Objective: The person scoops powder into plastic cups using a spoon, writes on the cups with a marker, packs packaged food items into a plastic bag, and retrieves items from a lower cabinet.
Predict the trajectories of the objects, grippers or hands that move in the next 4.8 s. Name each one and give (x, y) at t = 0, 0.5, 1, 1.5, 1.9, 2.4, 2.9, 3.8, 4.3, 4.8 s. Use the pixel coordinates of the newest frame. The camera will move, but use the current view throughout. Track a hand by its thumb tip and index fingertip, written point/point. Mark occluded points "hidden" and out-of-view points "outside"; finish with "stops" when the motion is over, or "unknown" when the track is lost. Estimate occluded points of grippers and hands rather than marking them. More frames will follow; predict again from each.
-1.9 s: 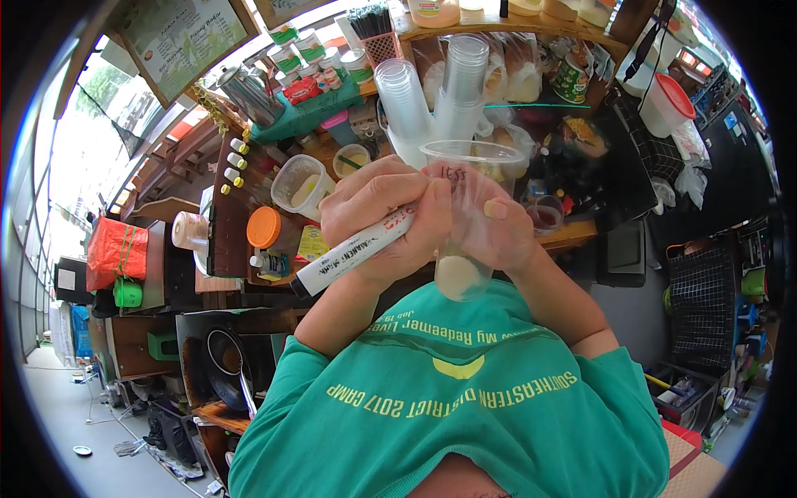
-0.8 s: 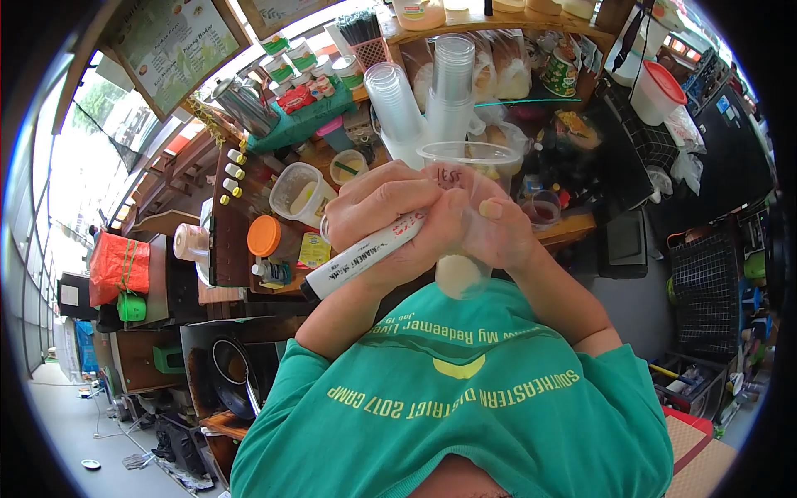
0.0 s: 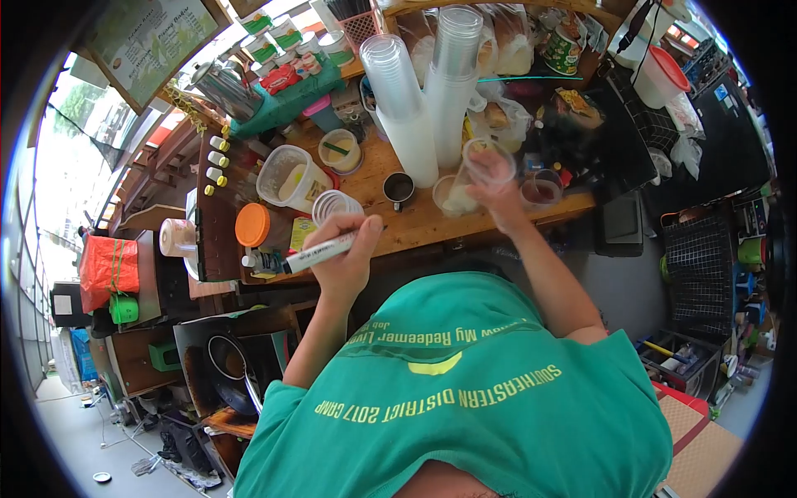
white marker pen: (321, 251) (289, 286) (274, 301) (331, 281) (456, 223) (537, 273) (568, 127) (599, 167) hidden hidden
black marker cap: outside outside outside (514, 76) (519, 206) hidden hidden hidden hidden hidden
single clear plastic cup with powder: (478, 174) (450, 196) stops
left hand: (374, 218)/(367, 226) (326, 259)/(322, 266) (306, 277)/(304, 282) (363, 266)/(366, 265) (494, 200)/(487, 211) (576, 262)/(588, 251) (523, 240)/(509, 197) (481, 232)/(480, 215) (481, 234)/(484, 218) (477, 238)/(477, 223)
right hand: (468, 188)/(479, 153) (462, 204)/(483, 162) outside (506, 119)/(500, 123) (538, 198)/(527, 203) (575, 240)/(561, 245) (593, 121)/(590, 124) (606, 158)/(611, 158) (600, 164)/(606, 158) (516, 130)/(522, 108)

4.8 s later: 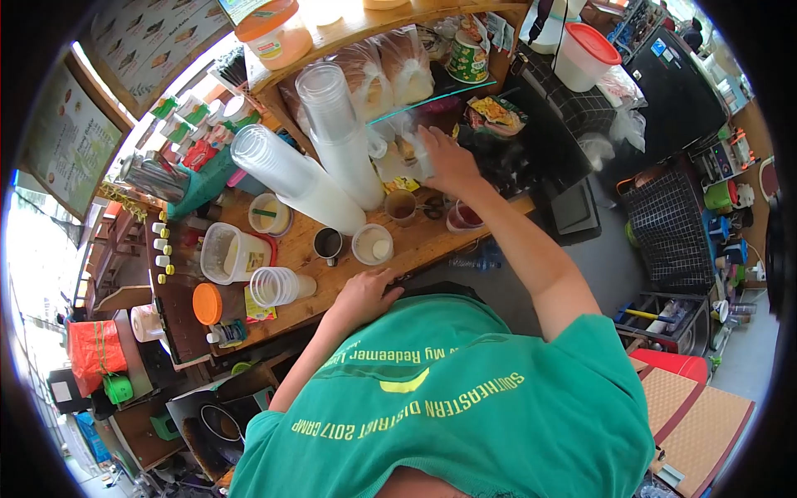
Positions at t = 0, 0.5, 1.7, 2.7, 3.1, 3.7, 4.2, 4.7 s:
translucent plastic bag with food: (406, 144) (426, 111) (449, 117) (580, 261) (617, 264) (623, 280) (604, 280) (603, 285)
white and orange snack packet: hidden hidden hidden (504, 33) (504, 33) (503, 27) (488, 28) (488, 37)
left hand: (399, 292)/(399, 275) (371, 302)/(369, 284) (386, 276)/(391, 260) (556, 188)/(572, 182) (521, 75)/(488, 40) (523, 34)/(498, 12) (497, 29)/(483, 26) (482, 35)/(480, 37)
right hand: (425, 165)/(427, 139) (459, 88)/(454, 87) (508, 79)/(496, 72) (670, 241)/(660, 232) (666, 263)/(663, 277) (667, 283)/(662, 297) (642, 281)/(644, 296) (643, 272)/(642, 286)

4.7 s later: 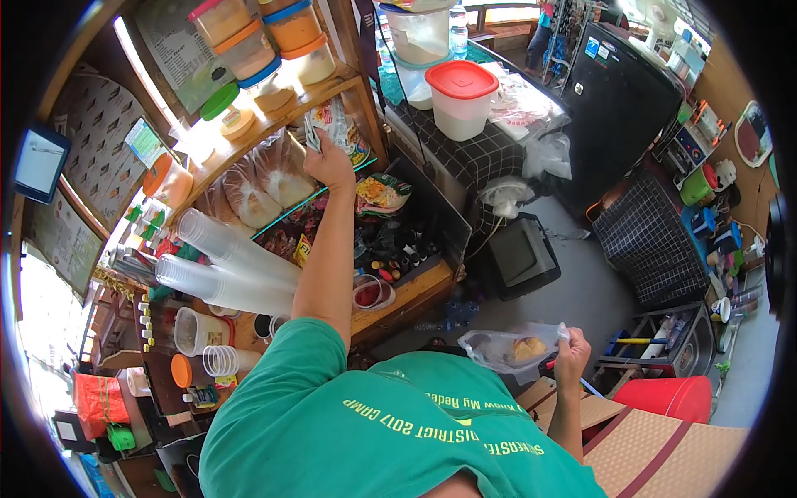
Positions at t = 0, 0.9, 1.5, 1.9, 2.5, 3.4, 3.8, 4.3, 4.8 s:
translucent plastic bag with food: (511, 350) (480, 336) (402, 348) (369, 310) (426, 336) (464, 328) (454, 327) (400, 323) (475, 319)
white and orange snack packet: (326, 129) (367, 292) (405, 328) (402, 331) (398, 335) (444, 321) (436, 321) (337, 325) hidden
green instant noodle cup: (345, 141) (345, 141) (345, 141) (345, 141) (345, 141) (353, 158) (356, 184) (467, 308) (475, 309)
left hand: (319, 130)/(324, 130) (279, 304)/(279, 282) (369, 319)/(393, 302) (414, 320)/(430, 301) (367, 182)/(357, 171) (354, 147)/(330, 120) (352, 193)/(323, 159) (465, 344)/(450, 294) (404, 324)/(409, 302)
right hand: (561, 328)/(564, 343) (535, 326)/(531, 329) (482, 312)/(469, 328) (465, 330)/(414, 299) (548, 316)/(488, 290) (579, 315)/(530, 290) (552, 296)/(517, 286) (518, 316)/(450, 275) (669, 283)/(578, 237)

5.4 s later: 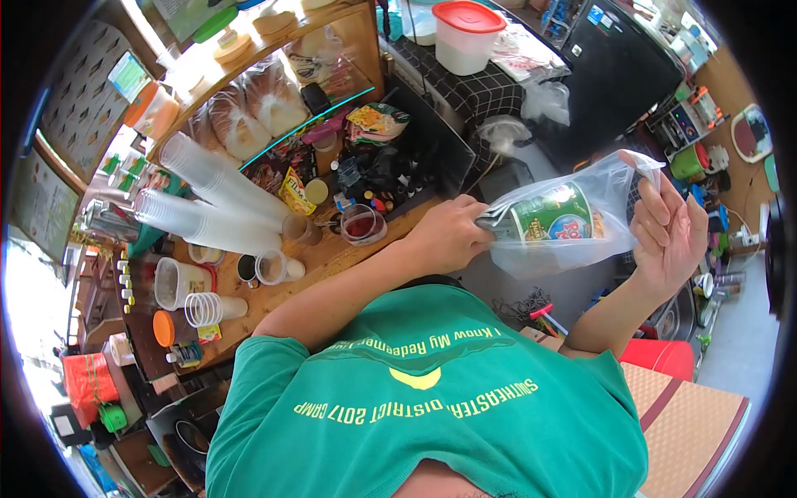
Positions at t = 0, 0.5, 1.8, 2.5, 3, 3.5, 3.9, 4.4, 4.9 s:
translucent plastic bag with food: (563, 224) (469, 323) (363, 319) (327, 345) (322, 362) (329, 358) (356, 326) (389, 273) (403, 248)
green instant noodle cup: (552, 218) (473, 312) hidden (340, 345) (334, 370) (333, 366) hidden hidden hidden
wooden cabinet door: hidden hidden (343, 288) (343, 288) (377, 274) (390, 277) (406, 278) stops
left hand: (483, 254)/(493, 239) (395, 310)/(402, 301) (310, 321)/(294, 307) (355, 360)/(359, 360) (335, 385)/(339, 386) (334, 379)/(337, 382) (349, 346)/(348, 342) (365, 276)/(366, 272) (385, 223)/(384, 216)
right hand: (692, 193)/(630, 154) (582, 298)/(550, 262) (379, 319)/(391, 316) (346, 357)/(345, 354) (357, 299)/(359, 285) (371, 320)/(370, 306) (390, 335)/(387, 323) (394, 340)/(391, 329) (397, 337)/(392, 328)

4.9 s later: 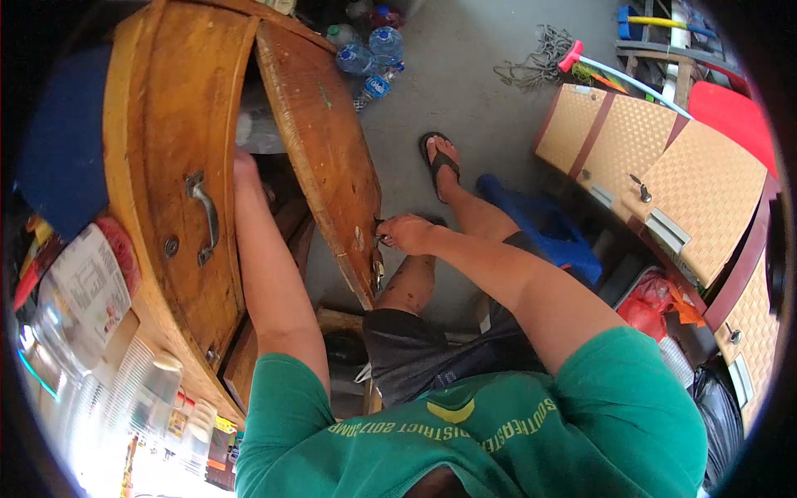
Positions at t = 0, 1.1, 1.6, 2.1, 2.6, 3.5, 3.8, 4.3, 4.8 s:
translucent plastic bag with food: (259, 129) (258, 154) (259, 172) hidden hidden hidden hidden hidden hidden
wooden cabinet door: (324, 149) (319, 156) (321, 156) (272, 197) stops
left hand: (196, 135)/(192, 123) (249, 124)/(248, 123) (299, 265)/(295, 250) (368, 441)/(353, 424) (348, 445)/(350, 441) (319, 456)/(313, 437) (347, 423)/(344, 412) (387, 404)/(387, 395) (312, 430)/(309, 419)
right hand: (396, 241)/(379, 232) (395, 239)/(379, 234) (383, 245)/(356, 234) (403, 262)/(379, 245) (463, 418)/(480, 391) unknown

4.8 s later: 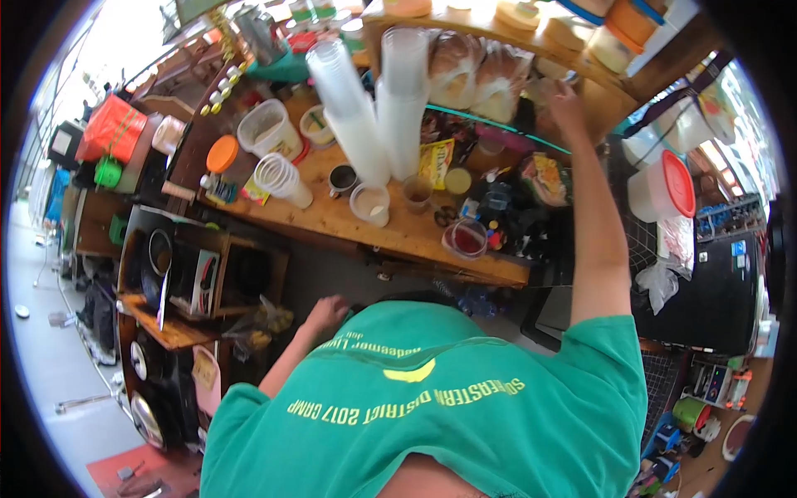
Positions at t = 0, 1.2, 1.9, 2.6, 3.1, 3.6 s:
single clear plastic cup with powder: (370, 204) (370, 204) (379, 230) (510, 438) (492, 465) (555, 474)
short stack of clear plastic cups: (283, 179) (283, 179) (286, 200) (506, 318) (602, 426) (653, 435)
left hand: (347, 308)/(345, 303) (300, 224)/(286, 214) (308, 220)/(302, 199) (487, 350)/(514, 329) (581, 436)/(601, 431) (641, 439)/(650, 438)
right hand: (542, 90)/(555, 82) (364, 256)/(375, 246) (357, 244)/(385, 217) (500, 434)/(518, 438) (496, 457)/(498, 469) (567, 464)/(557, 474)

